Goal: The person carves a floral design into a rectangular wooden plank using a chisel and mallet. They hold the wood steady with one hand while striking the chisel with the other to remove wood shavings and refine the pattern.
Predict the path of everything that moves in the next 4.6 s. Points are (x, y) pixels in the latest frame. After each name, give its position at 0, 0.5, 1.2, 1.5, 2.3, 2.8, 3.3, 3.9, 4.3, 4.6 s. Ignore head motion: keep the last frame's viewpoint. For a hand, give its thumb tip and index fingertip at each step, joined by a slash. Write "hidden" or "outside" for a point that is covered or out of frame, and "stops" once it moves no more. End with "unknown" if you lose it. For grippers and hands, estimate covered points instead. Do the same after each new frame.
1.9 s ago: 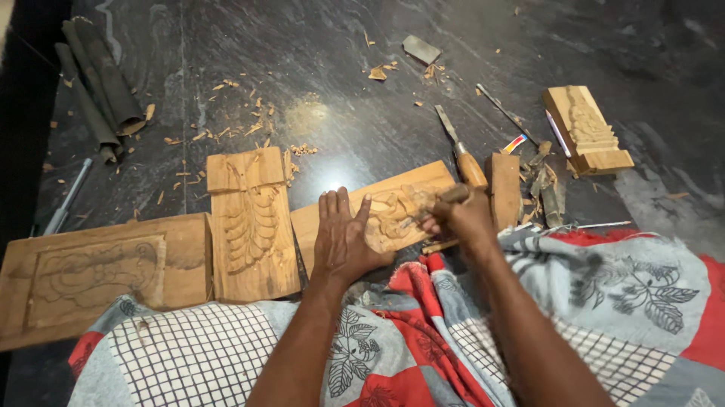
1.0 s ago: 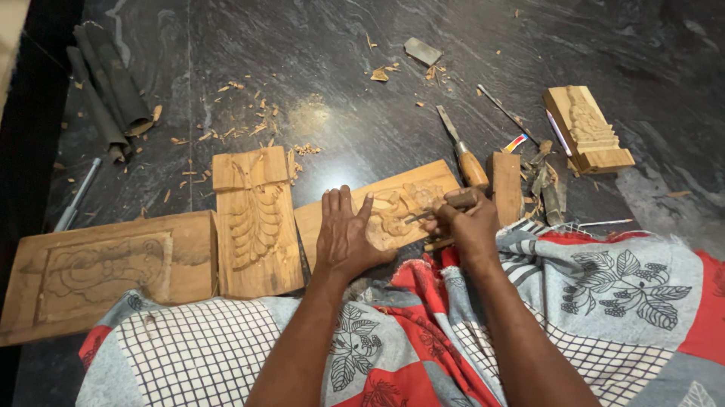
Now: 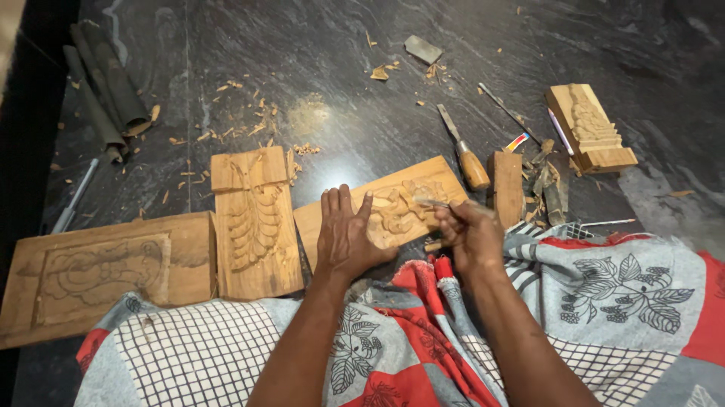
small carving chisel with dark wooden handle: (451, 207) (439, 203) (401, 219) (441, 202) (417, 206) (432, 202) (429, 203) (419, 201) (414, 206) (440, 199)
left hand: (394, 253)/(368, 194) (393, 253)/(368, 193) (396, 246)/(367, 190) stops
right hand: (455, 202)/(451, 205) (425, 203)/(442, 193) (397, 221)/(405, 210) (425, 209)/(432, 208) (410, 215)/(410, 213) (418, 204)/(425, 199) (409, 210)/(415, 209) (403, 218)/(415, 209) (408, 213)/(413, 199) (424, 207)/(429, 207)

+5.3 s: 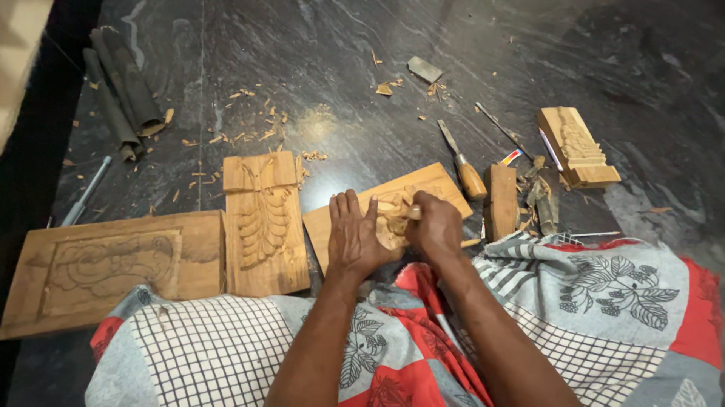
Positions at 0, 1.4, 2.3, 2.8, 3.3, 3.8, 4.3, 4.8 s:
small carving chisel with dark wooden handle: (412, 213) (451, 200) (415, 211) (431, 195) (430, 203) (398, 220) (437, 201) (410, 205)
right hand: (414, 215)/(418, 205) (424, 203)/(426, 203) (412, 213)/(406, 206) (415, 201)/(414, 202) (413, 206)/(416, 204) (395, 229)/(404, 209) (420, 202)/(419, 202) (404, 215)/(410, 207)

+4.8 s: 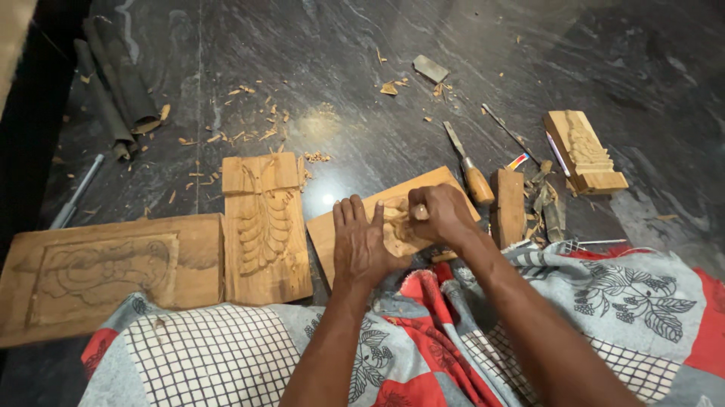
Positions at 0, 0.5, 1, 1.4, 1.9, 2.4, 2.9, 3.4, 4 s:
small carving chisel with dark wooden handle: (418, 211) (459, 200) (423, 206) (425, 208) (461, 196) (436, 202) (431, 197) (436, 192) (439, 193)
left hand: (407, 259)/(375, 200) (407, 260)/(376, 201) (407, 260)/(375, 202) (410, 261)/(376, 201) (406, 269)/(376, 210) (417, 273)/(379, 210) stops
right hand: (411, 221)/(417, 213) (440, 206)/(438, 207) (412, 213)/(410, 204) (413, 219)/(419, 209) (438, 199)/(437, 202) (420, 216)/(427, 212) (420, 216)/(428, 212) (425, 201)/(425, 206) (429, 195)/(438, 184)

